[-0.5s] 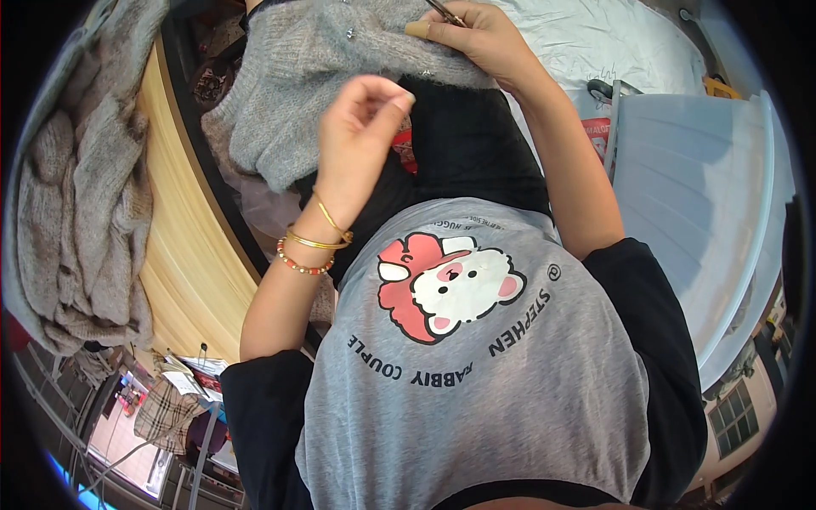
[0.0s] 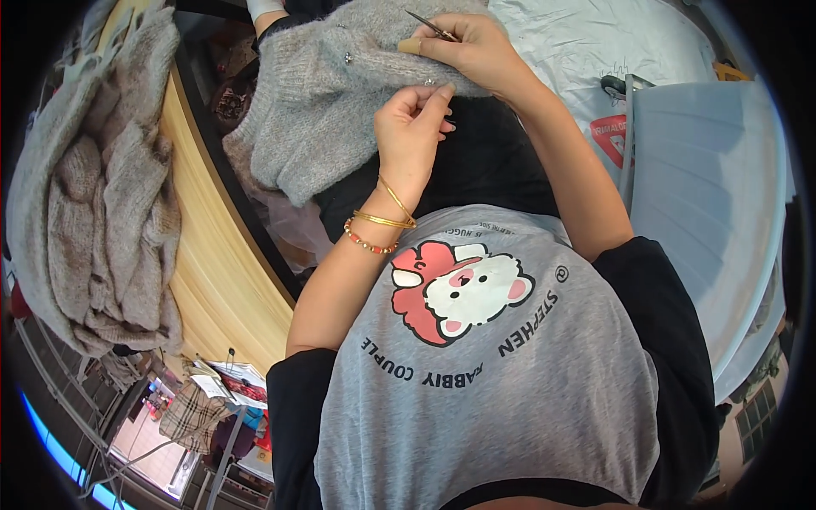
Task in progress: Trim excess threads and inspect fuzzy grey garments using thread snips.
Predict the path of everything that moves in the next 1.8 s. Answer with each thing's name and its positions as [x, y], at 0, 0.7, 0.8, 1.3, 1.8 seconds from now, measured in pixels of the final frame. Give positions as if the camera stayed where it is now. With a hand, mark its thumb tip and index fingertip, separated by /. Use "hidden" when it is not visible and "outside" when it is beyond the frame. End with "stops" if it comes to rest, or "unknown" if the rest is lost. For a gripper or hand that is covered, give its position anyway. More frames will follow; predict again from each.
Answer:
fuzzy grey sweater with silver embellishments: [347, 76] [354, 69] [357, 69] [362, 72] [343, 60]
dark metal thread snips: [436, 29] [464, 50] [469, 67] [437, 103] [436, 92]
left hand: [454, 89]/[449, 98] [409, 112]/[408, 108] [403, 113]/[406, 107] [394, 116]/[406, 111] [392, 115]/[398, 113]
right hand: [412, 43]/[415, 45] [447, 54]/[432, 37] [456, 76]/[438, 52] [449, 111]/[429, 84] [446, 104]/[431, 77]

